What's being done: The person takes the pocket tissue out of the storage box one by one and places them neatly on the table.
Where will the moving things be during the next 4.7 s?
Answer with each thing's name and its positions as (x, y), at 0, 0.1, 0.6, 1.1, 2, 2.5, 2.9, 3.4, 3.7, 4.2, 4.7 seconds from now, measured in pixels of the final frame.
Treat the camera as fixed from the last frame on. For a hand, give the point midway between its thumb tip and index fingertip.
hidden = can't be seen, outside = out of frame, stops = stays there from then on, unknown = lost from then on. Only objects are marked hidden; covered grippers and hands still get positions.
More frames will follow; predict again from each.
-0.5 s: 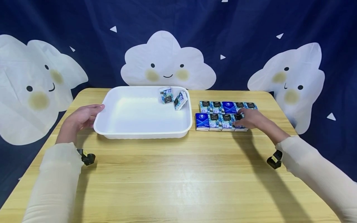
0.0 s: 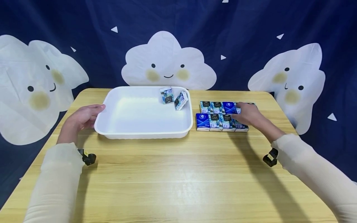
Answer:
blue and black floral tissue pack: (167, 95) (167, 95) (167, 95) (167, 95) (165, 96) (166, 96) (166, 97) (167, 105) (167, 105) (167, 109) (170, 115)
right hand: (233, 111) (231, 110) (217, 106) (195, 98) (165, 94) (164, 98) (163, 104) (169, 111) (166, 109) (165, 115) (171, 121)

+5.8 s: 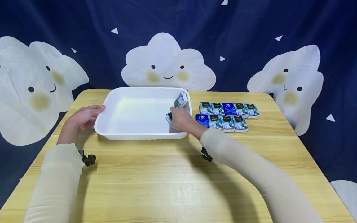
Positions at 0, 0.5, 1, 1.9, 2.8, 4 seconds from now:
blue and black floral tissue pack: (170, 118) (170, 118) (171, 111) (207, 101) (245, 112) (253, 122)
right hand: (171, 119) (170, 119) (170, 111) (205, 98) (243, 110) (250, 120)

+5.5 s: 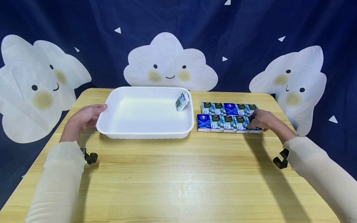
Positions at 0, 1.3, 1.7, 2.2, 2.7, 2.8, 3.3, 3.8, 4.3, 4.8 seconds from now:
right hand: (251, 121) (205, 103) (186, 102) (180, 105) (180, 106) (180, 104) (183, 104) (182, 104) (182, 106) (184, 103)

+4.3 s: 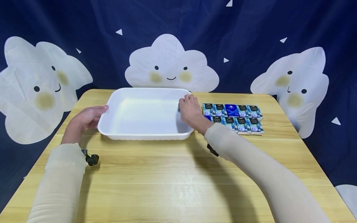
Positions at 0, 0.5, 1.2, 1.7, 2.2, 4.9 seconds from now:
blue and black floral tissue pack: (181, 105) (183, 104) (189, 103) (199, 101) (224, 102) hidden
right hand: (183, 107) (185, 104) (188, 101) (199, 101) (222, 100) unknown

